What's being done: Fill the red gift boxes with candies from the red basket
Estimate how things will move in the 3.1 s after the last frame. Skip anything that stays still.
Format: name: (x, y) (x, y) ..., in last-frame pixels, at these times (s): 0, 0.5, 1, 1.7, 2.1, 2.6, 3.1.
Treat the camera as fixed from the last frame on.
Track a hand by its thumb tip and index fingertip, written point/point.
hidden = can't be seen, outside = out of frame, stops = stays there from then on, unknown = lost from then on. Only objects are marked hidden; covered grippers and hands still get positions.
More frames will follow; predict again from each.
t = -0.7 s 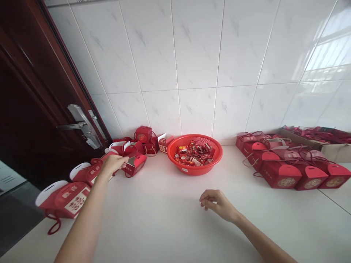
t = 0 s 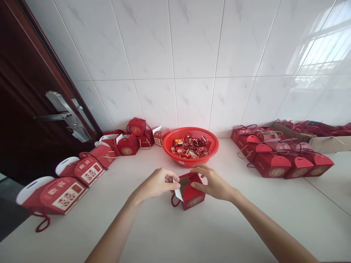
left hand: (181, 184)/(179, 185) (176, 186)/(188, 179) (180, 186)/(187, 169) (186, 187)/(185, 166) (186, 182)/(185, 166) (184, 150)/(185, 150) (188, 161)/(193, 155)
right hand: (192, 184)/(188, 174) (195, 190)/(189, 180) (193, 196)/(192, 204) (196, 193)/(197, 177) (197, 188)/(198, 170) (203, 143)/(201, 144) (199, 139)/(198, 140)

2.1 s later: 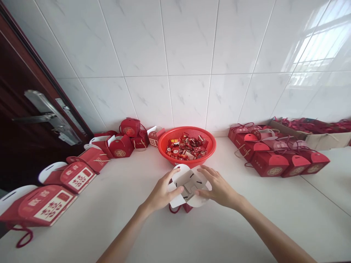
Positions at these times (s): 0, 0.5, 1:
left hand: (183, 186)/(181, 168) (180, 152)/(181, 151) (185, 162)/(190, 155)
right hand: (194, 191)/(195, 172) (200, 144)/(198, 145) (196, 139)/(194, 140)

